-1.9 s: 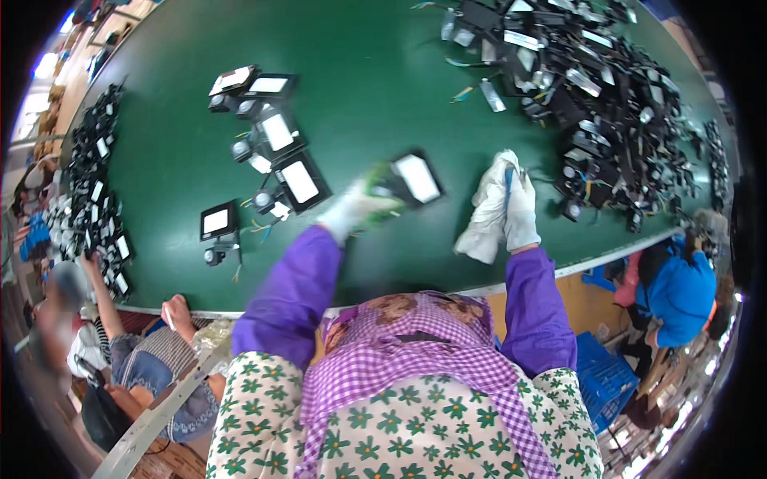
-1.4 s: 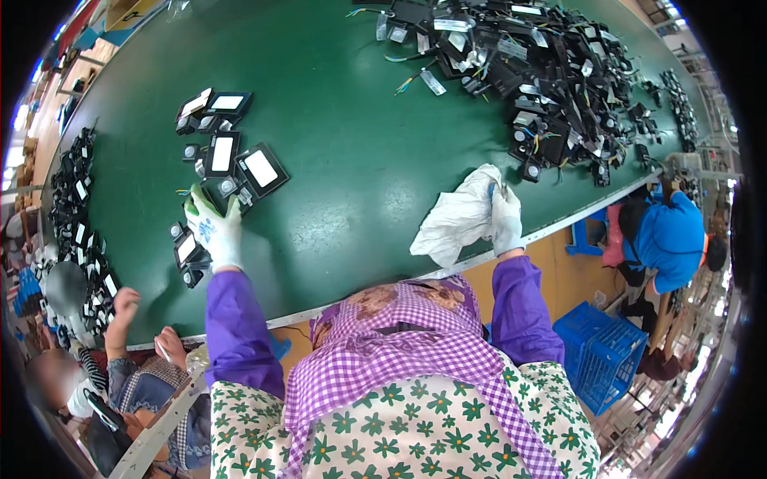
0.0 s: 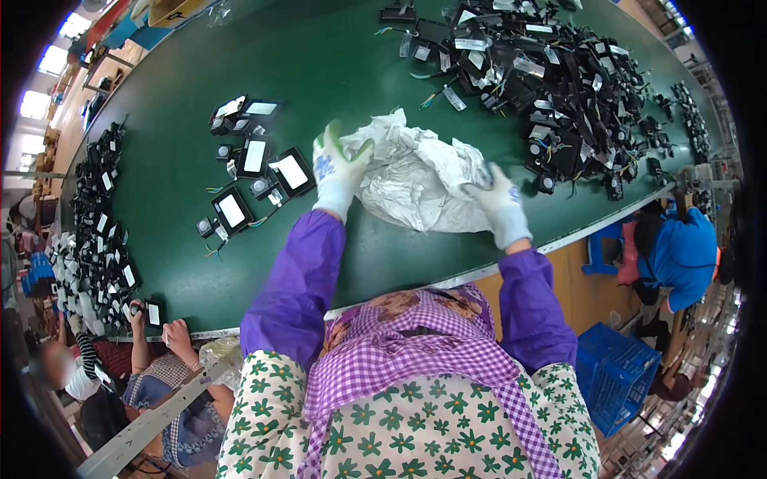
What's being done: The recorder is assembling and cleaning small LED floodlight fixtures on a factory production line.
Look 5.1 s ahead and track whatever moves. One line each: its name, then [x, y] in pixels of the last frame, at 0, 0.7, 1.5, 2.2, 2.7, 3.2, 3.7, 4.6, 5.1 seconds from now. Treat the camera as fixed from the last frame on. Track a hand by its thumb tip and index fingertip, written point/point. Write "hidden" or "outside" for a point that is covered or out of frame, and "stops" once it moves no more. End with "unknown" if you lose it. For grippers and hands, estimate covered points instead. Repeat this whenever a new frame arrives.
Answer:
white cleaning cloth: [413, 177] [408, 170] [415, 152] [427, 173] [428, 232] [441, 220] [480, 214] [490, 192] [431, 241]
left hand: [369, 145]/[336, 125] [318, 120]/[314, 119] [318, 155]/[306, 131] [339, 219]/[337, 181] [337, 198]/[335, 193] [428, 228]/[429, 214] [459, 267]/[460, 222] [437, 214]/[449, 211] [390, 219]/[443, 230]
right hand: [463, 186]/[485, 163] [472, 136]/[477, 125] [488, 147]/[494, 144] [552, 192]/[551, 189] [546, 176]/[547, 171] [479, 198]/[473, 207] [515, 201]/[514, 205] [503, 179]/[509, 174] [419, 288]/[421, 280]

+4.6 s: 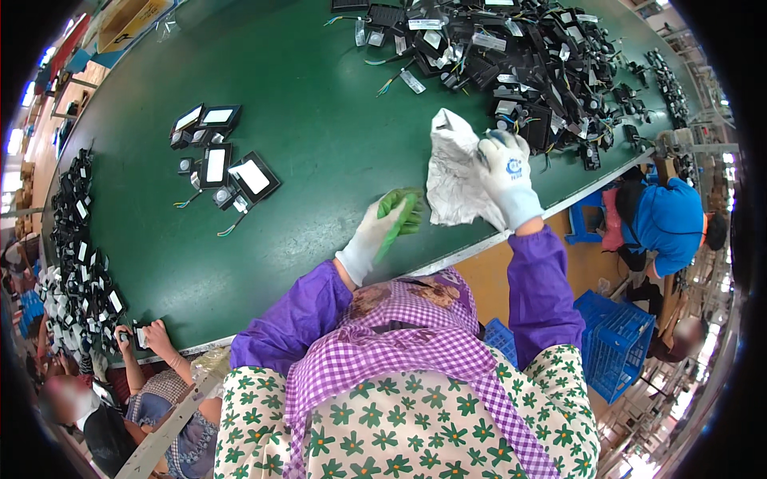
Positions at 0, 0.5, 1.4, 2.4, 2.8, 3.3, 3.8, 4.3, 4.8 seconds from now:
white cleaning cloth: [458, 174] [400, 231] [405, 209] [431, 220] [470, 200] [457, 186] [456, 183] [439, 186] [419, 175]
black LED floodlight with sensor: hidden hidden hidden [426, 46] [426, 46] [431, 42] [409, 118] [384, 199] [394, 214]
left hand: [404, 202]/[417, 197] [355, 213]/[412, 218] [380, 197]/[396, 190] [430, 242]/[426, 204] [450, 221]/[453, 183] [433, 62]/[411, 42] [404, 132]/[389, 117] [376, 179]/[364, 161] [401, 250]/[412, 234]
right hand: [471, 158]/[477, 153] [393, 279]/[394, 271] [463, 200]/[466, 193] [446, 207]/[430, 198] [482, 177]/[468, 161] [449, 204]/[462, 184] [452, 198]/[474, 183] [439, 194]/[446, 191] [428, 185]/[434, 171]

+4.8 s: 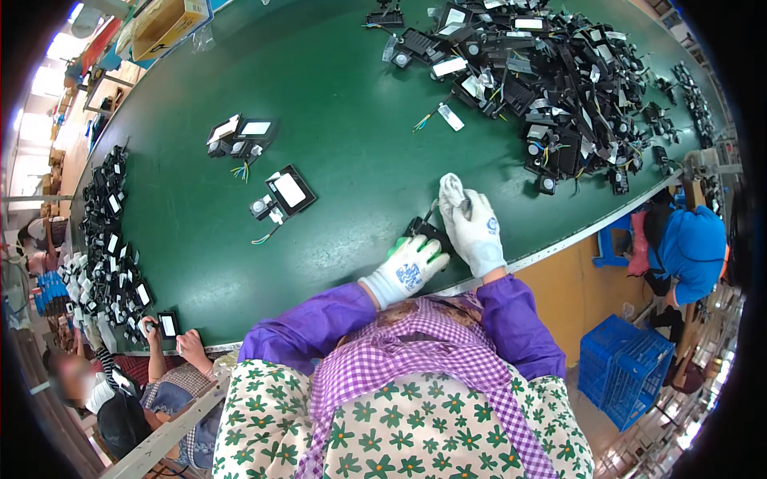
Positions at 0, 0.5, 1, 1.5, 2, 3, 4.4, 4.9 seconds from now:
white cleaning cloth: [453, 198] [433, 193] [460, 187] [484, 220] [456, 206] [417, 181] [451, 234] [470, 202]
black LED floodlight with sensor: [427, 236] [416, 209] [424, 216] [404, 214] [416, 223] [418, 234] [423, 221] [427, 222]
left hand: [430, 271]/[442, 256] [421, 263]/[422, 238] [402, 267]/[417, 253] [385, 223]/[374, 209] [408, 250]/[396, 223] [420, 257]/[414, 238] stops
right hand: [461, 208]/[467, 195] [427, 204]/[437, 195] [458, 192]/[463, 195] [481, 229]/[495, 215] [456, 216]/[463, 203] [403, 181]/[409, 175] [445, 229]/[455, 228] [459, 199]/[469, 199]

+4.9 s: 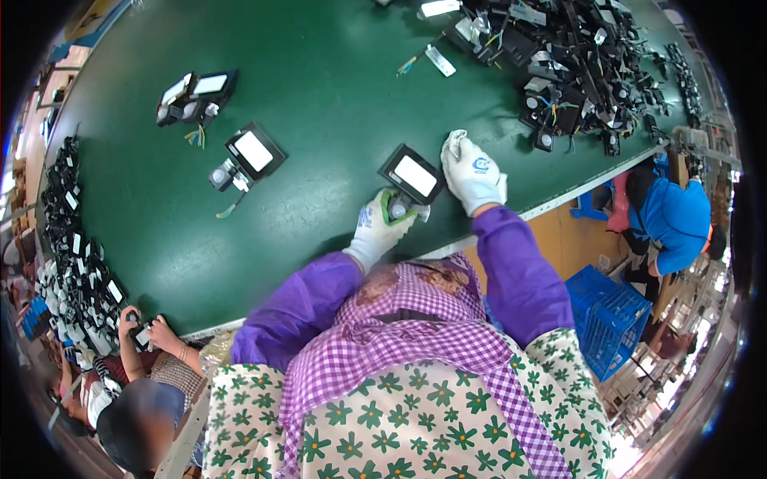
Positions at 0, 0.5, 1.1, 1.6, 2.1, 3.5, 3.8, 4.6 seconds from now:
white cleaning cloth: [459, 156] [415, 139] [473, 141] [469, 146] [474, 125] [447, 164] [427, 174] [412, 134]
black LED floodlight with sensor: [412, 177] [408, 188] [201, 163] [165, 196] stops
black LED floodlight with sensor: outside outside outside outside [400, 100] [407, 165] [407, 161] [407, 176]
left hand: [410, 214]/[396, 194] [416, 219]/[401, 195] [209, 188]/[204, 190] [391, 30]/[388, 5] [409, 142]/[402, 130] [394, 189]/[372, 168] [398, 200]/[387, 173] [401, 196]/[388, 175]
right hand: [448, 153]/[458, 152] [398, 145]/[405, 138] [468, 141]/[473, 145] [460, 149]/[470, 146] [466, 123]/[471, 131] [435, 166]/[446, 162] [411, 177]/[421, 165] [392, 136]/[398, 131]

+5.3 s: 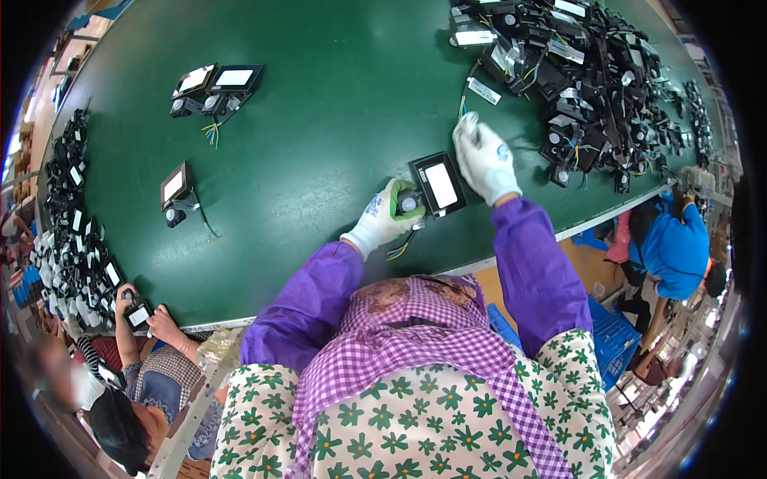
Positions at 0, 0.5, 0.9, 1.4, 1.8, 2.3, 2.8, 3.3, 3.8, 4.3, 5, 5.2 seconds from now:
white cleaning cloth: [471, 138] [433, 156] [437, 151] [465, 173] [438, 172] [478, 186] [453, 214] [487, 201] [485, 201] [482, 201] [483, 200] [487, 205]
black LED floodlight with sensor: [435, 187] [434, 197] [432, 200] [439, 188] [431, 191] [443, 186] [444, 182] [419, 187] [406, 180] [394, 209] [270, 170] [268, 171]
left hand: [424, 215]/[413, 191] [423, 219]/[411, 193] [428, 217]/[416, 192] [426, 215]/[414, 190] [424, 214]/[412, 188] [427, 216]/[416, 191] [423, 212]/[415, 186] [394, 223]/[397, 197] [380, 233]/[380, 213] [352, 250]/[362, 230] [246, 202]/[243, 181] [345, 114]/[337, 88]
right hand: [464, 135]/[466, 142] [417, 172]/[418, 160] [426, 161]/[430, 146] [453, 172]/[462, 166] [424, 173]/[430, 160] [465, 186]/[472, 186] [441, 204]/[450, 199] [481, 199]/[486, 200] [475, 197]/[481, 200] [479, 192]/[485, 196] [479, 196]/[485, 204] [479, 203]/[487, 210]

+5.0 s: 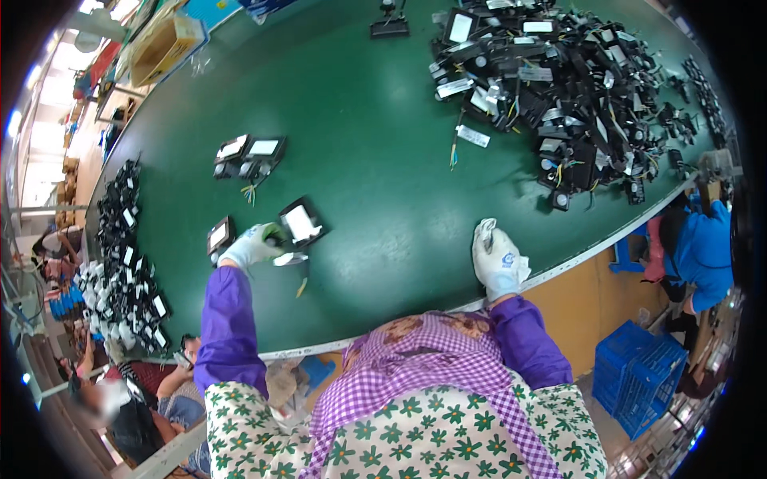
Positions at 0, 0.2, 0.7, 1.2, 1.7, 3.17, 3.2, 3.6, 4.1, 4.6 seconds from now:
white cleaning cloth: [489, 238] [493, 243] [487, 248] [489, 248] [488, 206] [475, 251] [475, 256] [472, 243] [455, 193] [442, 225]
black LED floodlight with sensor: [481, 104] [481, 104] [481, 104] [481, 118] [453, 225] [448, 240] [449, 240] [445, 237] [451, 242] [440, 248]
left hand: [280, 251]/[277, 233] [352, 175]/[344, 153] [437, 81]/[429, 69] [461, 143]/[446, 118] [436, 246]/[424, 226] [448, 270]/[432, 228] [448, 270]/[432, 227] [445, 270]/[433, 224] [450, 269]/[441, 227] [450, 268]/[445, 232]
right hand: [484, 235]/[492, 242] [485, 241]/[494, 247] [478, 249]/[487, 250] [481, 246]/[490, 249] [484, 201]/[485, 204] [469, 242]/[478, 239] [468, 247]/[477, 244] [462, 236]/[470, 230] [450, 202]/[456, 195] [433, 229]/[436, 220]

